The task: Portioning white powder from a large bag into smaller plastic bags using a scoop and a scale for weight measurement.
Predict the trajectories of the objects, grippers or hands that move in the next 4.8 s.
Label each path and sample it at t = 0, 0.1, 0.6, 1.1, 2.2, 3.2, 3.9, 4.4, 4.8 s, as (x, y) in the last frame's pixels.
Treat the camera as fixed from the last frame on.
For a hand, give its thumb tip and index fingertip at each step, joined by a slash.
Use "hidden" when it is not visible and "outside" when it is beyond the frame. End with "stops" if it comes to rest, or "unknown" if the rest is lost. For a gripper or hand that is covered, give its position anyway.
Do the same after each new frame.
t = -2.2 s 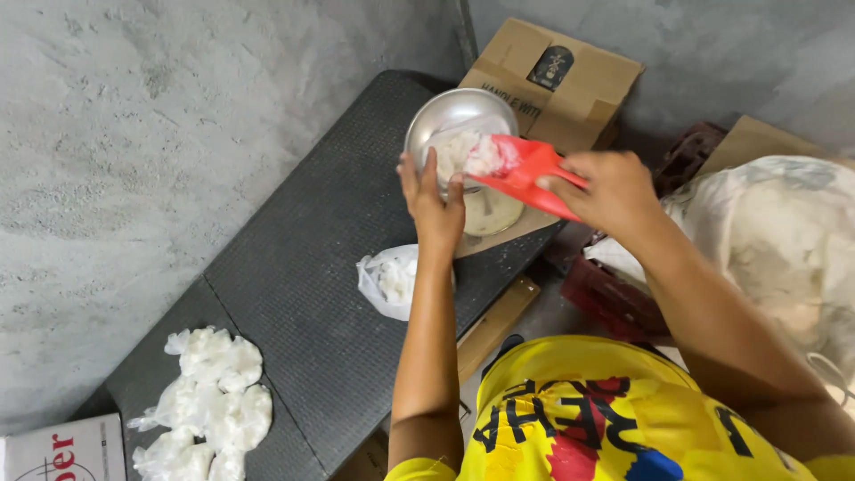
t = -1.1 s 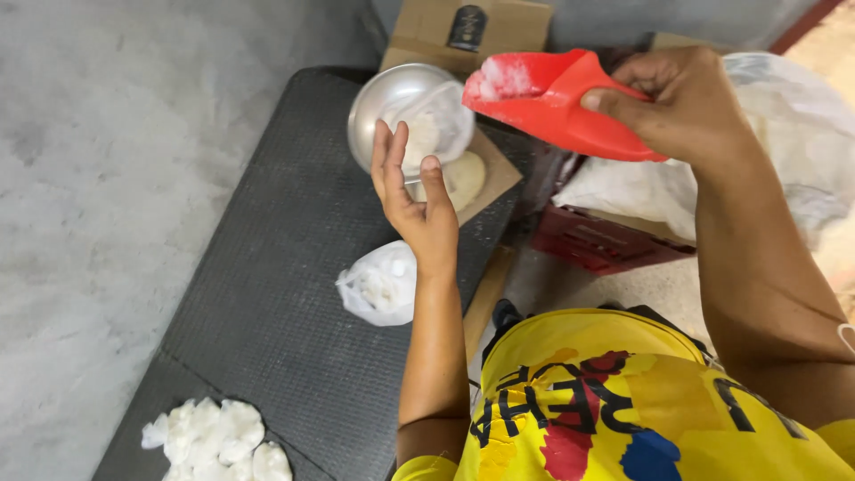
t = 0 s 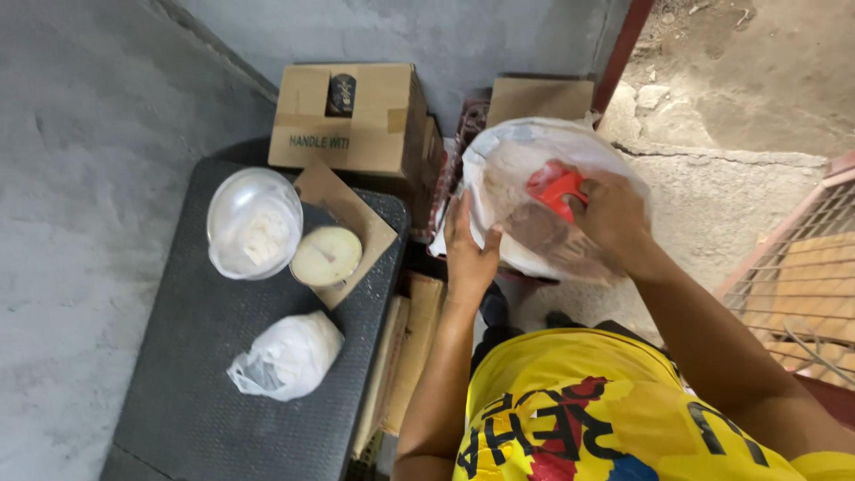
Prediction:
red plastic scoop: (558, 187) (546, 186) (530, 204) (556, 221) (553, 224) (546, 228) (566, 222) (469, 226) (281, 242)
left hand: (499, 227)/(464, 193) (497, 224)/(464, 188) (492, 224)/(470, 183) (488, 223)/(469, 182) (486, 228)/(470, 187) (490, 228)/(474, 185) (490, 245)/(463, 207) (401, 263)/(361, 238) (256, 282)/(198, 274)
right hand: (567, 197)/(580, 189) (555, 196)/(569, 188) (541, 206)/(553, 198) (569, 228)/(583, 224) (560, 230)/(570, 215) (549, 246)/(568, 244) (586, 243)/(599, 230) (498, 246)/(513, 223) (304, 253)/(321, 226)

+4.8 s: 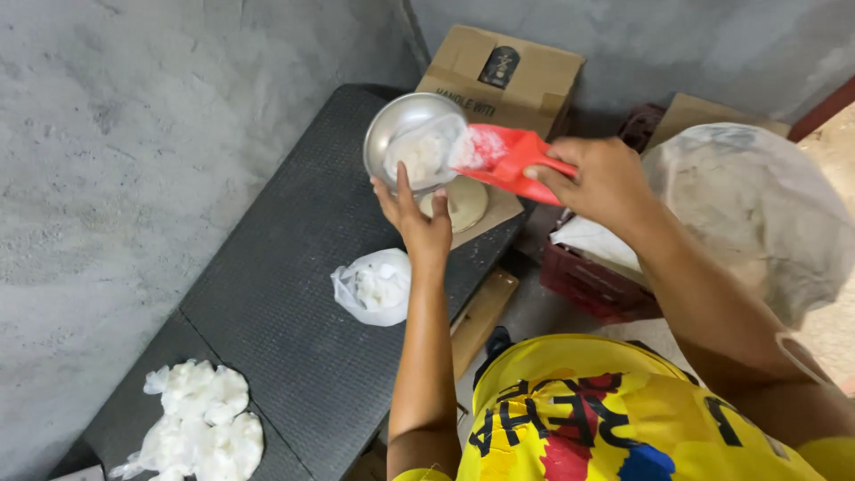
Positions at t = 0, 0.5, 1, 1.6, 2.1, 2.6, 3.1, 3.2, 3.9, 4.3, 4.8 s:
red plastic scoop: (508, 158) (427, 141) (512, 149) (785, 233) (713, 241) (716, 246) (722, 262) (715, 260) (716, 248) (753, 242) (685, 204)
left hand: (442, 194)/(402, 164) (414, 182)/(393, 153) (453, 179)/(409, 137) (696, 272)/(682, 218) (693, 281)/(676, 234) (694, 280)/(669, 234) (698, 281)/(672, 232) (697, 280)/(671, 232) (697, 283)/(673, 233) (693, 274)/(675, 225) (560, 224)/(530, 185)
right hand: (532, 174)/(550, 156) (436, 155)/(454, 144) (538, 162)/(558, 156) (818, 250)/(831, 256) (726, 255)/(741, 248) (728, 257)/(742, 256) (732, 277)/(750, 277) (724, 278)/(740, 276) (727, 265)/(739, 259) (780, 274)/(792, 267) (715, 235)/(735, 221)

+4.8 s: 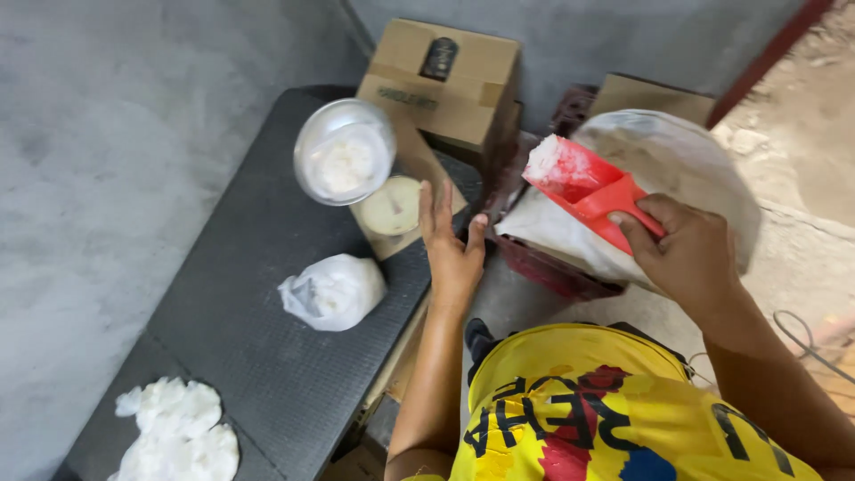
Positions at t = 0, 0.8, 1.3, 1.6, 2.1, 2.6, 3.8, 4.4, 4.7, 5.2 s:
red plastic scoop: (588, 190) (340, 155) (475, 160) (656, 197) (677, 280) (699, 257) (646, 217) (661, 250) (652, 240) (644, 234)
left hand: (480, 217)/(446, 181) (342, 196)/(315, 171) (335, 197)/(292, 165) (476, 216)/(455, 181) (604, 256)/(611, 258) (613, 256)/(592, 268) (624, 245)/(613, 269) (631, 253)/(610, 272) stops
right hand: (614, 218)/(634, 203) (347, 162)/(364, 149) (502, 147)/(503, 160) (707, 191)/(699, 198) (705, 269)/(706, 285) (717, 266)/(732, 266) (663, 230)/(676, 229) (669, 266)/(686, 266) (660, 256)/(675, 257) (654, 249)/(670, 247)

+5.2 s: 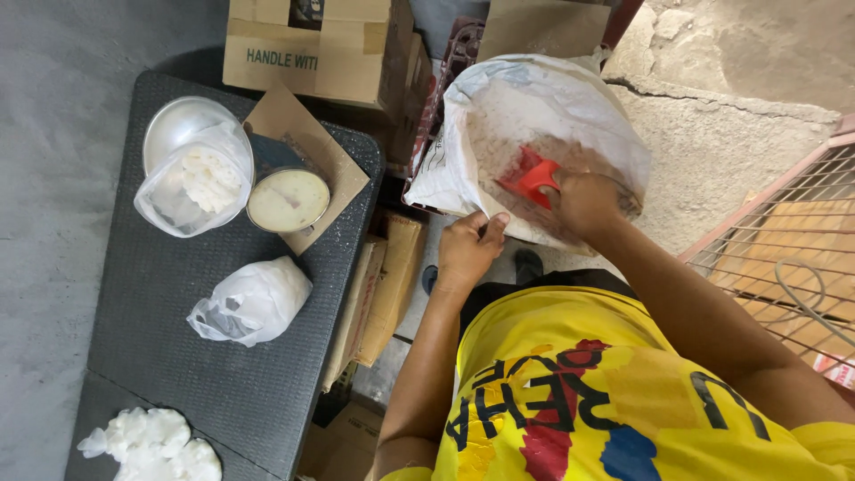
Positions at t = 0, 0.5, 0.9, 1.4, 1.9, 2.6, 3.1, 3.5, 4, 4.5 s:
red plastic scoop: (533, 178) (543, 168) (460, 174) (217, 198) (182, 175) (388, 147) (542, 185) (516, 194) (546, 213) (525, 212)
small clear plastic bag of powder: (195, 182) (195, 182) (195, 182) (195, 182) (205, 164) (204, 178) stops
left hand: (506, 216)/(496, 238) (467, 204)/(466, 221) (372, 214)/(371, 206) (185, 247)/(136, 236) (186, 226)/(145, 207) (315, 212)/(269, 175) (468, 229)/(471, 203) (465, 232)/(470, 224) (462, 238)/(471, 230) (460, 240)/(472, 234)
right hand: (544, 192)/(560, 185) (572, 187)/(586, 181) (491, 198)/(508, 175) (246, 208)/(260, 186) (198, 190)/(211, 168) (422, 170)/(439, 158) (559, 196)/(576, 188) (524, 206)/(540, 198) (554, 215)/(571, 210) (530, 226)/(549, 222)

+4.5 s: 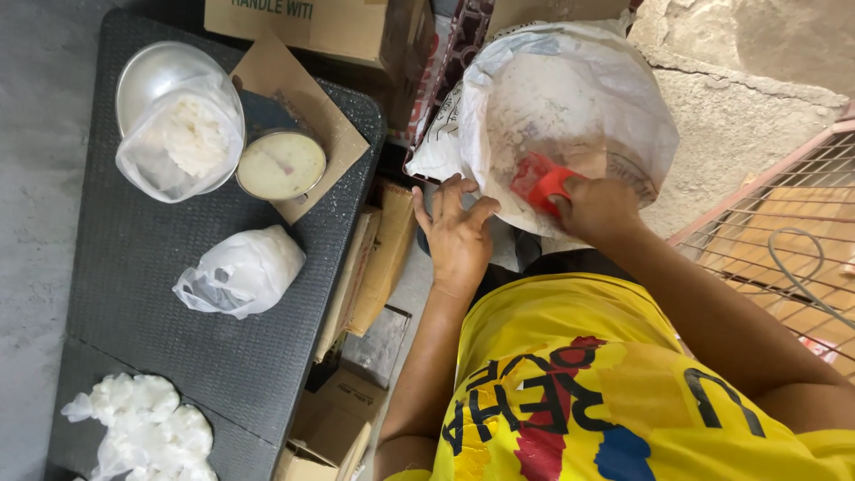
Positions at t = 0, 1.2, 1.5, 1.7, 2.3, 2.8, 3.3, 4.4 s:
red plastic scoop: (545, 184) (488, 159) (316, 176) (194, 182) (154, 150) (318, 131) (541, 151) (525, 156)
left hand: (480, 215)/(495, 210) (366, 219)/(348, 196) (246, 239)/(203, 225) (168, 232)/(104, 225) (141, 219)/(84, 204) (211, 215)/(144, 191) (472, 216)/(455, 177) (483, 226)/(470, 189)
right hand: (551, 200)/(571, 195) (528, 187)/(542, 167) (351, 192)/(373, 169) (224, 193)/(243, 163) (172, 166)/(187, 135) (355, 148)/(386, 131) (556, 161)/(573, 144) (537, 170)/(554, 158)

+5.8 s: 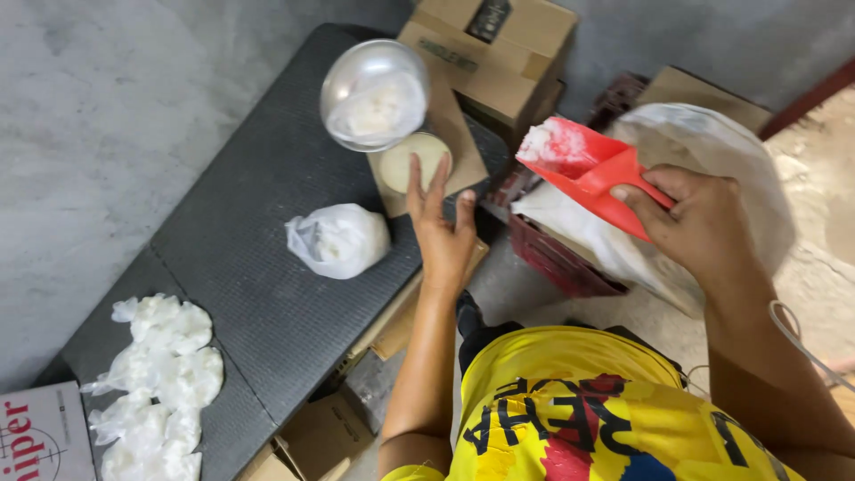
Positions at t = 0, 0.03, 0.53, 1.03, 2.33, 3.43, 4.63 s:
red plastic scoop: (588, 172) (570, 165) (375, 90) (360, 71) (349, 43) (336, 54) (354, 41)
small clear plastic bag of powder: (378, 108) (378, 108) (366, 90) (387, 98) (365, 84) (342, 84) (315, 88)
left hand: (467, 193)/(445, 155) (450, 189)/(425, 151) (346, 118)/(322, 82) (361, 128)/(344, 92) (322, 86)/(312, 67) (306, 78)/(296, 57) (317, 97)/(224, 32)
right hand: (618, 195)/(639, 185) (598, 189)/(620, 182) (391, 104)/(411, 89) (367, 72)/(377, 48) (361, 40)/(361, 23) (358, 54)/(354, 32) (372, 38)/(376, 5)

